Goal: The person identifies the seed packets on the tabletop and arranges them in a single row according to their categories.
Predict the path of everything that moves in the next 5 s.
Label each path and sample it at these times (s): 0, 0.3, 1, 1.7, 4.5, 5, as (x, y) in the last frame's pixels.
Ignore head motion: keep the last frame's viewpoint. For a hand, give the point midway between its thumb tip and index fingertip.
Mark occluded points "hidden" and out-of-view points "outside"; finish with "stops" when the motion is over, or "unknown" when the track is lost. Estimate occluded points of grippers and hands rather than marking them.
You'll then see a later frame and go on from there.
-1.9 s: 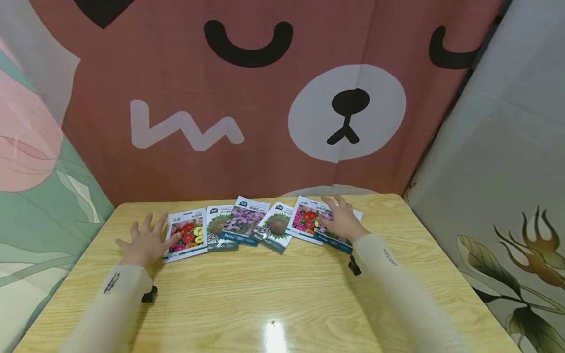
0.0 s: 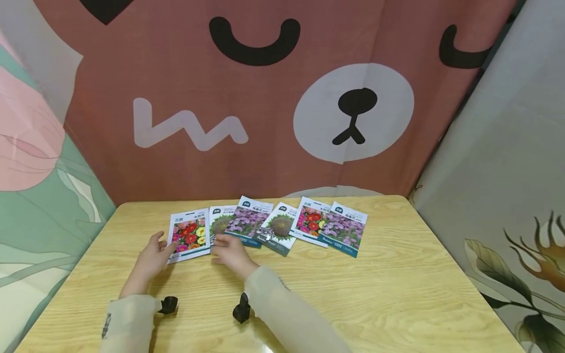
multicolored flower seed packet: (190, 235) (190, 236) (191, 243) (190, 258) (169, 291) (168, 292)
left hand: (169, 237) (169, 237) (168, 240) (171, 259) unknown
right hand: (214, 243) (211, 246) (208, 255) (207, 270) (192, 302) (192, 301)

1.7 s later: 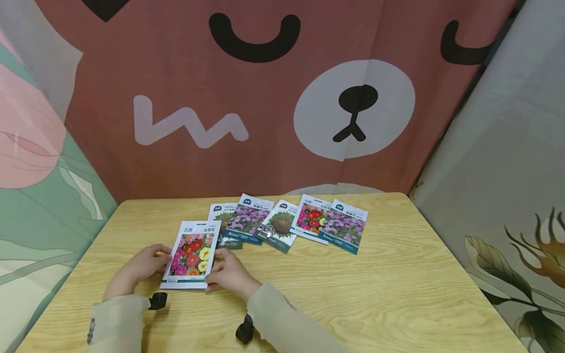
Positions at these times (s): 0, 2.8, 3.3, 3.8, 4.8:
multicolored flower seed packet: (192, 255) (171, 287) stops
right hand: (209, 267) (194, 298) (194, 297) (206, 284) (299, 228)

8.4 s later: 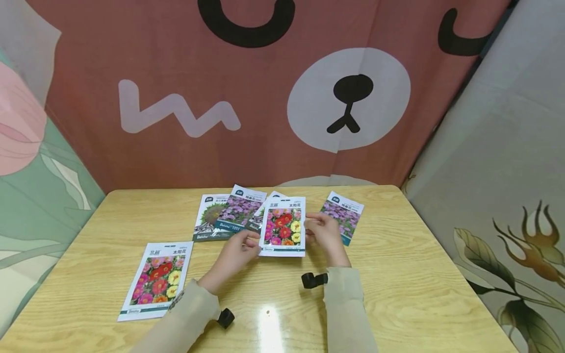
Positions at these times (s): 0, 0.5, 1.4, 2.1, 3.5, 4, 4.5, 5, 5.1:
multicolored flower seed packet: (283, 227) (273, 234) (250, 251) (234, 262) (211, 273) stops
left hand: (262, 243) (252, 244) (231, 239) (215, 250) (190, 262) stops
right hand: (307, 220) (297, 227) (273, 243) (258, 255) (235, 266) stops

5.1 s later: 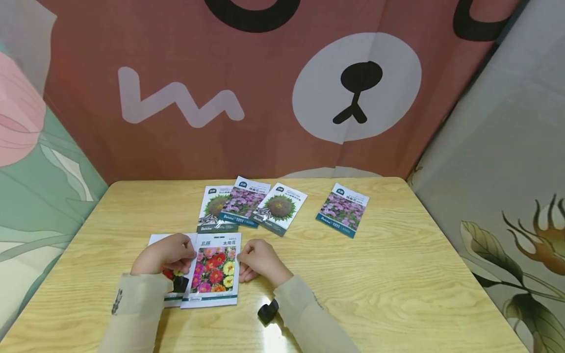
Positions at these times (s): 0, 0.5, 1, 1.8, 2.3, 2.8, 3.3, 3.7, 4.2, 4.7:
sunflower seed packet: (215, 209) (215, 209) (215, 209) (215, 209) (216, 208) (215, 208) (213, 208) (207, 205) (205, 200) (223, 207)
left hand: (195, 257) (193, 246) (187, 221) (201, 214) (204, 216) (198, 211) (195, 211) (188, 204) (189, 200) (199, 210)
right hand: (240, 260) (240, 259) (244, 251) (239, 233) (236, 225) (237, 224) (238, 226) (233, 226) (229, 223) (246, 221)

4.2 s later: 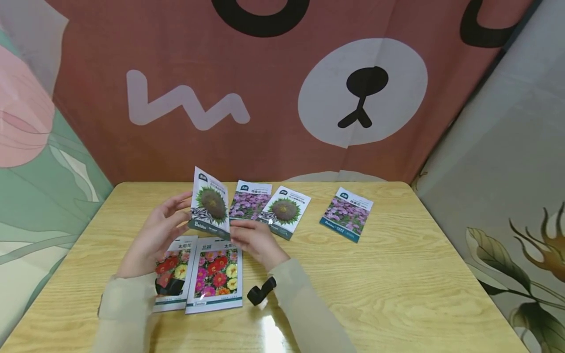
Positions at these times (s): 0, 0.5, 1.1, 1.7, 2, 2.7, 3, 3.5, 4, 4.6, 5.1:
sunflower seed packet: (210, 203) (228, 210) (242, 228) (256, 241) (259, 249) (261, 261) (262, 265) (263, 267) (261, 269) stops
left hand: (194, 202) (204, 213) (219, 222) (234, 237) (236, 244) (241, 257) (242, 259) stops
right hand: (233, 226) (250, 224) (269, 239) (282, 229) (283, 235) (284, 244) (285, 246) (285, 249) (285, 252) stops

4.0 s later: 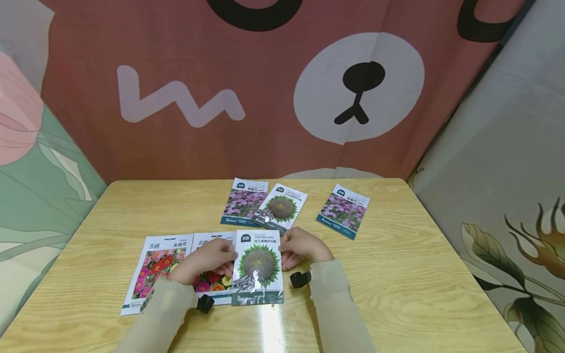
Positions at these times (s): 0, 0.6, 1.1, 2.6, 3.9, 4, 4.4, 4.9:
left hand: (238, 260) (238, 260) (235, 260) (235, 245) (258, 207) stops
right hand: (282, 250) (281, 252) (279, 254) (283, 241) (306, 212) stops

